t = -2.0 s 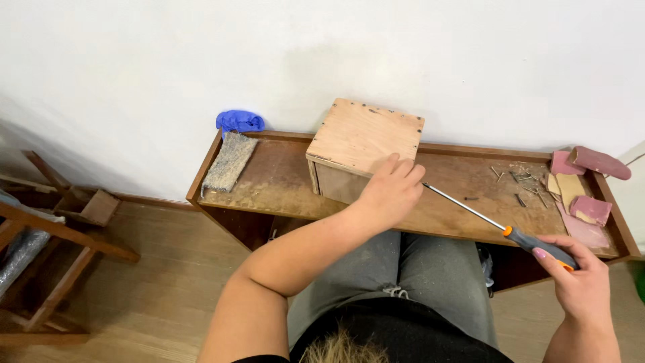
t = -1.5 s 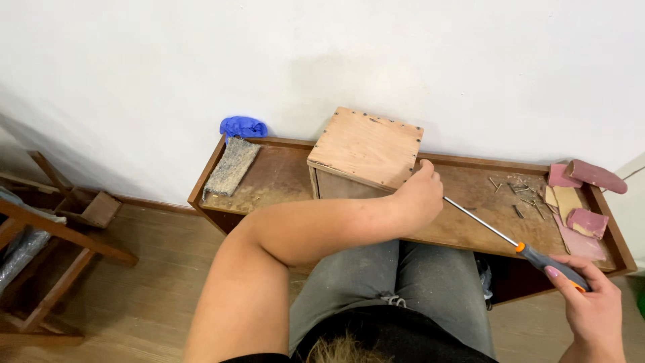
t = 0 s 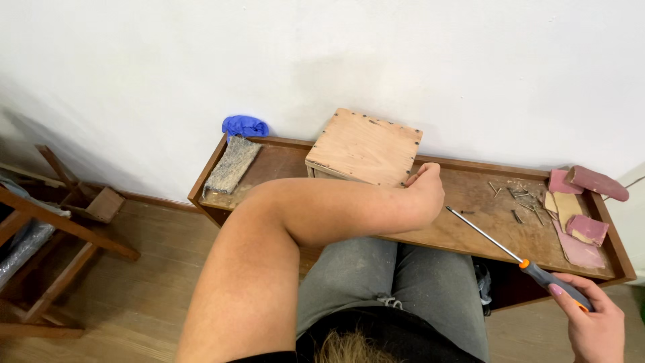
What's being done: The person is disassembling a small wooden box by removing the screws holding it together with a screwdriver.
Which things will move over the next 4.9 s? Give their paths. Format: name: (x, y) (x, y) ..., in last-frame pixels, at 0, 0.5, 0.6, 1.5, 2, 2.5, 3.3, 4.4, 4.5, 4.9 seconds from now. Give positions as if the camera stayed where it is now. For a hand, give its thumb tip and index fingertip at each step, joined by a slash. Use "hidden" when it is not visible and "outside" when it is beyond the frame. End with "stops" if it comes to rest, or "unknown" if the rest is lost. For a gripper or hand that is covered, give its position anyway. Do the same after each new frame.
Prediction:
screwdriver with grey and orange handle: (525, 264) (523, 264) (524, 265) (520, 268) (566, 270) (574, 273) (538, 266) (481, 252) (481, 248) (484, 238)
left hand: (417, 204)/(406, 204) (411, 204)/(410, 208) (411, 204)/(411, 208) (428, 199)/(424, 210) (462, 223)/(464, 235) (497, 229)/(475, 195) (465, 204)/(478, 178) (387, 174)/(394, 170) stops
right hand: (551, 288)/(556, 279) (549, 287)/(554, 280) (551, 288)/(554, 281) (547, 289)/(549, 282) (597, 290)/(599, 294) (605, 297)/(605, 298) (548, 301)/(545, 286) (504, 276)/(503, 261) (507, 260)/(495, 254) (510, 249)/(504, 246)

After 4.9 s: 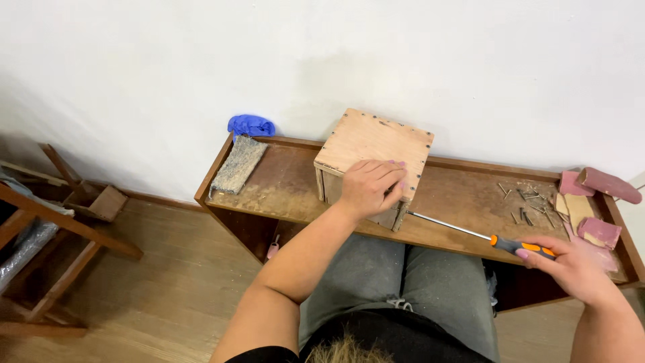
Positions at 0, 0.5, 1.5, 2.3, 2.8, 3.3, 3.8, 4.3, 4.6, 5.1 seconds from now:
screwdriver with grey and orange handle: (494, 240) (494, 247) (492, 252) (491, 254) (494, 255) (500, 260) (490, 250) stops
left hand: (398, 176)/(405, 176) (410, 208)/(407, 177) (389, 210)/(405, 183) stops
right hand: (521, 251)/(515, 248) (528, 258)/(519, 262) (534, 260)/(521, 276) (516, 280)/(523, 255) (518, 282)/(528, 266) (553, 267)/(541, 266) (530, 256)/(524, 261) (536, 257)/(527, 259) (531, 255)/(522, 264) (533, 254)/(522, 264)

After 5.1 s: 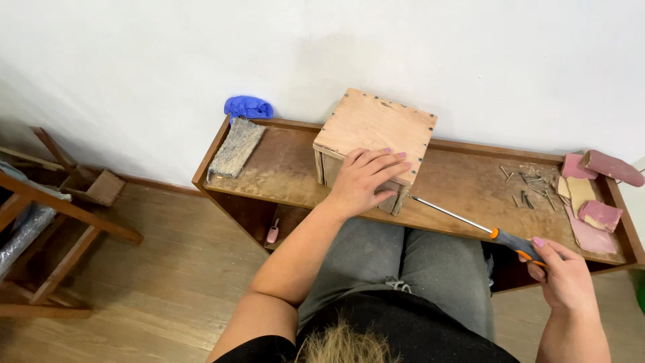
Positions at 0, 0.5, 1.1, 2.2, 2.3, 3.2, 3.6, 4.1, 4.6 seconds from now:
right hand: (535, 238)/(524, 248) (515, 257)/(522, 241) (516, 258)/(517, 239) (529, 250)/(518, 255) (523, 258)/(525, 249) (525, 260)/(522, 254) (531, 256)/(519, 251) (531, 257)/(517, 253) (532, 258)/(513, 260)

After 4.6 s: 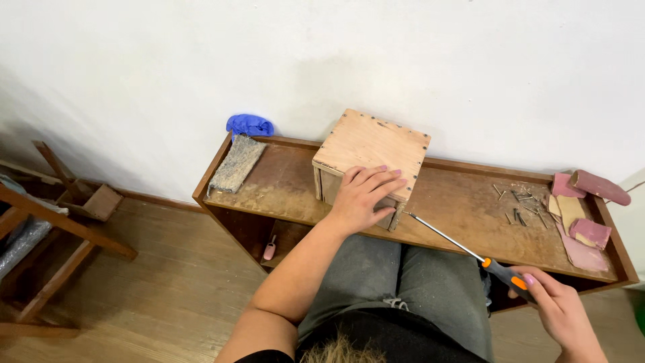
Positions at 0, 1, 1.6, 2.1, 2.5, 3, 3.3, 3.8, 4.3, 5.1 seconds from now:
screwdriver with grey and orange handle: (487, 262) (490, 262) (491, 264) (493, 263) (494, 233) (443, 213) (431, 208) (418, 217) stops
right hand: (526, 275)/(509, 277) (525, 276)/(510, 274) (529, 281)/(517, 280) (516, 290)/(517, 280) (513, 259)/(515, 251) (436, 232)/(451, 216) (410, 217)/(411, 228) (410, 221)/(410, 214) (409, 223)/(408, 220) (452, 219)/(461, 219)

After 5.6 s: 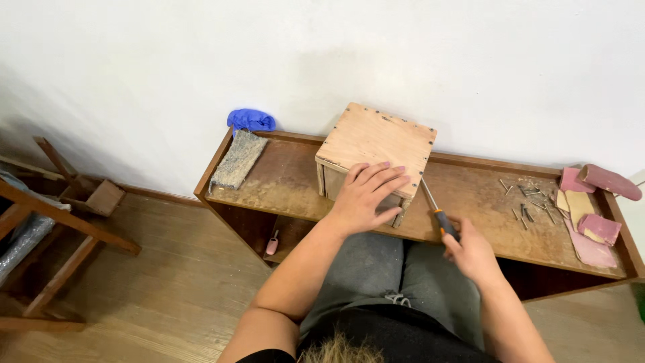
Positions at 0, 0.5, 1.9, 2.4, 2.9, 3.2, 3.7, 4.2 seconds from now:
screwdriver with grey and orange handle: (437, 211) (429, 202) (510, 137) (530, 94) (501, 109) (503, 105) (492, 117) (485, 103)
small plywood box: (374, 161) (372, 162) (422, 161) (427, 161) stops
left hand: (403, 210)/(408, 179) (333, 149)/(324, 145) (397, 191)/(370, 155) (399, 193)/(375, 155) (397, 193)/(375, 157) (398, 192)/(377, 155) (386, 177)/(373, 149) (440, 96)/(447, 58)
right hand: (442, 237)/(448, 221) (414, 218)/(417, 186) (544, 164)/(561, 158) (598, 36)/(592, 34) (531, 61)/(566, 25) (532, 56)/(575, 20) (493, 77)/(554, 43) (502, 61)/(510, 36)

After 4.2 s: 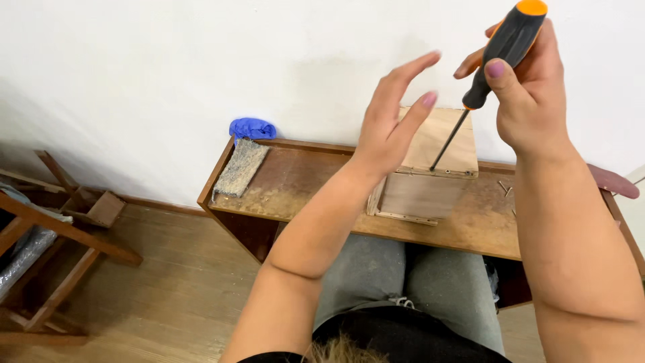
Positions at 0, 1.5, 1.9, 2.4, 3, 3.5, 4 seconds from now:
screwdriver with grey and orange handle: (474, 99) (460, 75) (454, 75) (465, 83) (459, 73) (434, 57) (423, 51)
left hand: (431, 94)/(437, 57) (523, 30)/outside (497, 35)/outside (488, 52)/(496, 2) (487, 71)/(469, 45) (473, 39)/(446, 17) (451, 29)/(424, 10)
right hand: (489, 59)/(496, 35) (457, 73)/(472, 32) (459, 76)/(458, 69) (483, 74)/(454, 79) (437, 158)/(439, 156) (422, 166)/(422, 164) (436, 164)/(434, 161)

